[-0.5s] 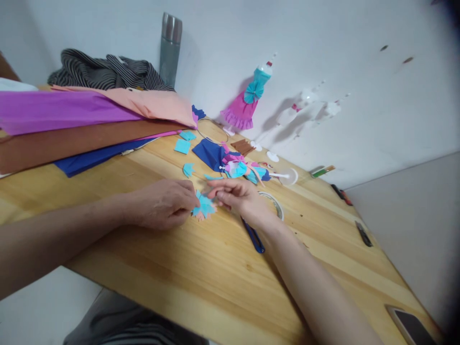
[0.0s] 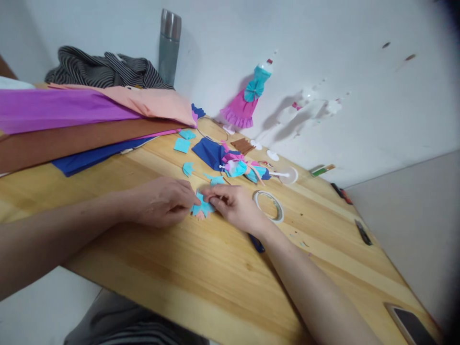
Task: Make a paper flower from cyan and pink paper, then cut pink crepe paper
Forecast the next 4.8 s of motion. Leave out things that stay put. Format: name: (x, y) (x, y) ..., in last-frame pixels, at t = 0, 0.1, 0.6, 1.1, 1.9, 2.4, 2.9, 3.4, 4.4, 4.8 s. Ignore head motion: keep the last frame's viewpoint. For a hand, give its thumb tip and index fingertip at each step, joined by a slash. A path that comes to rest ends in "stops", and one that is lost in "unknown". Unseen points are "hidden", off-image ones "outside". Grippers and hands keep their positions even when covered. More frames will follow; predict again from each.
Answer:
cyan paper petal cutout: (217, 180) (217, 180) (217, 180) (215, 181) (215, 184) (208, 190) (204, 195) (202, 197) (200, 202) (201, 202)
right hand: (212, 198)/(199, 197) (212, 198)/(198, 198) (226, 181)/(218, 176) (220, 183)/(212, 178) (220, 182)/(218, 187) (209, 198)/(208, 185) (210, 197)/(216, 207) (206, 206)/(219, 215) (209, 208)/(218, 216) (211, 207)/(221, 214)

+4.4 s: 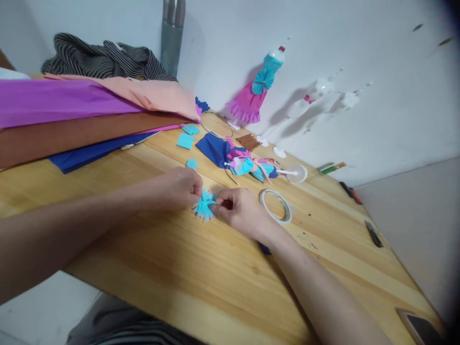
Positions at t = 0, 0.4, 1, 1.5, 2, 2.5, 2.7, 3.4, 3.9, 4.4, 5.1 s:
left hand: (194, 199)/(192, 205) (194, 201)/(188, 205) (201, 187)/(208, 193) (193, 190)/(202, 200) (191, 194)/(197, 205) (186, 191)/(199, 186) (187, 194)/(201, 187) (188, 192)/(205, 181) (190, 194)/(204, 181) (189, 193)/(205, 181) (195, 197)/(206, 180)

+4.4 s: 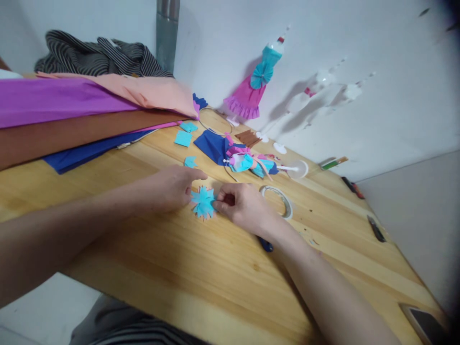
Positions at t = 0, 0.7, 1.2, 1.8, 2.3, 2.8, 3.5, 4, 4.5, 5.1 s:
layered cyan and pink paper flower: (203, 207) (203, 207) (203, 202) (198, 203) (199, 201) (199, 202) (200, 202) (203, 202) (201, 197) (201, 195)
cyan paper petal cutout: (203, 200) (205, 198) (203, 195) (199, 196) (200, 195) (200, 197) (203, 196) (206, 197) (203, 191) (203, 189)
left hand: (187, 191)/(204, 179) (193, 195)/(204, 178) (190, 184)/(203, 173) (183, 186)/(196, 186) (184, 178)/(193, 180) (189, 191)/(194, 199) (186, 190)/(195, 203) (187, 192)/(197, 207) unknown
right hand: (219, 203)/(222, 207) (220, 202)/(224, 207) (211, 203)/(219, 204) (208, 205)/(212, 209) (210, 203)/(213, 208) (210, 204)/(212, 209) (218, 200)/(216, 205) (226, 196)/(219, 199) (215, 199)/(217, 204) (223, 189)/(221, 192)

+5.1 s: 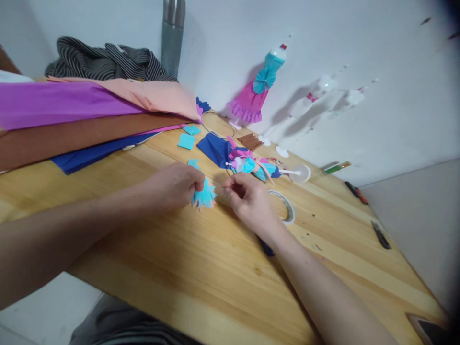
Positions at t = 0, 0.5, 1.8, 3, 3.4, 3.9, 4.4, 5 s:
cyan paper petal cutout: (206, 192) (205, 198) (213, 191) (220, 183) (218, 182) (214, 186) (211, 187) (208, 189)
left hand: (191, 187)/(196, 196) (189, 188)/(197, 192) (195, 181)/(192, 187) (214, 185)/(214, 175) (216, 181)/(209, 185) (222, 179)/(211, 185) (211, 176)/(207, 185) (201, 182)/(195, 191)
right hand: (226, 192)/(224, 195) (219, 203)/(219, 209) (219, 195)/(226, 202) (229, 183)/(233, 191) (234, 177)/(230, 190) (221, 183)/(222, 189) (229, 176)/(224, 194) (214, 188)/(218, 193)

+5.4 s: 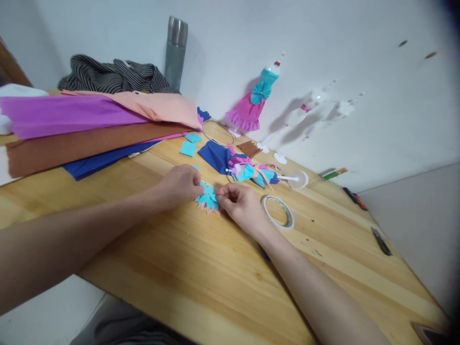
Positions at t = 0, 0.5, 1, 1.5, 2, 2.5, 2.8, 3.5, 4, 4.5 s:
cyan paper petal cutout: (208, 195) (211, 193) (208, 196) (210, 193) (215, 190) (211, 196) (211, 196) (215, 183) (216, 173) (215, 165)
left hand: (199, 189)/(192, 195) (209, 187)/(197, 192) (198, 190)/(188, 192) (200, 191)/(190, 193) (213, 195)/(201, 201) (199, 196)/(189, 198) (198, 196)/(188, 197) (209, 183)/(202, 188) (216, 185)/(208, 182) (213, 174)/(208, 173)
right hand: (218, 198)/(217, 200) (218, 196)/(218, 195) (218, 202)/(214, 204) (223, 195)/(218, 198) (231, 193)/(229, 201) (222, 194)/(218, 198) (221, 194)/(216, 197) (225, 190)/(222, 194) (223, 191)/(223, 194) (219, 193)/(220, 183)

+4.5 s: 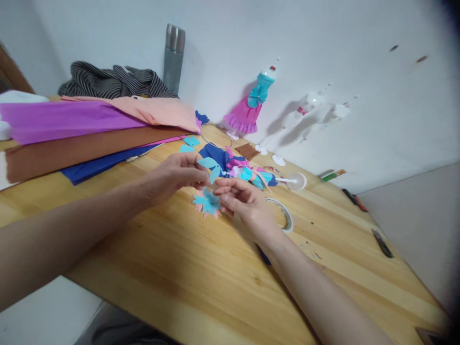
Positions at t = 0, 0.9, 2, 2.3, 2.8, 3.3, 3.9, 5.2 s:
cyan paper petal cutout: (211, 169) (212, 195) (212, 195) (211, 196) (211, 195) (207, 198) stops
left hand: (209, 178)/(204, 177) (211, 196)/(205, 194) (217, 197)/(209, 195) (210, 193)/(205, 192) (208, 192)/(203, 194) (200, 193)/(197, 200) (199, 193)/(195, 199) (199, 192)/(192, 197)
right hand: (216, 197)/(217, 187) (224, 190)/(216, 188) (214, 195)/(217, 184) (213, 196)/(216, 184) (212, 197)/(213, 186) (208, 201)/(207, 190) (211, 201)/(207, 189) (218, 205)/(203, 204)

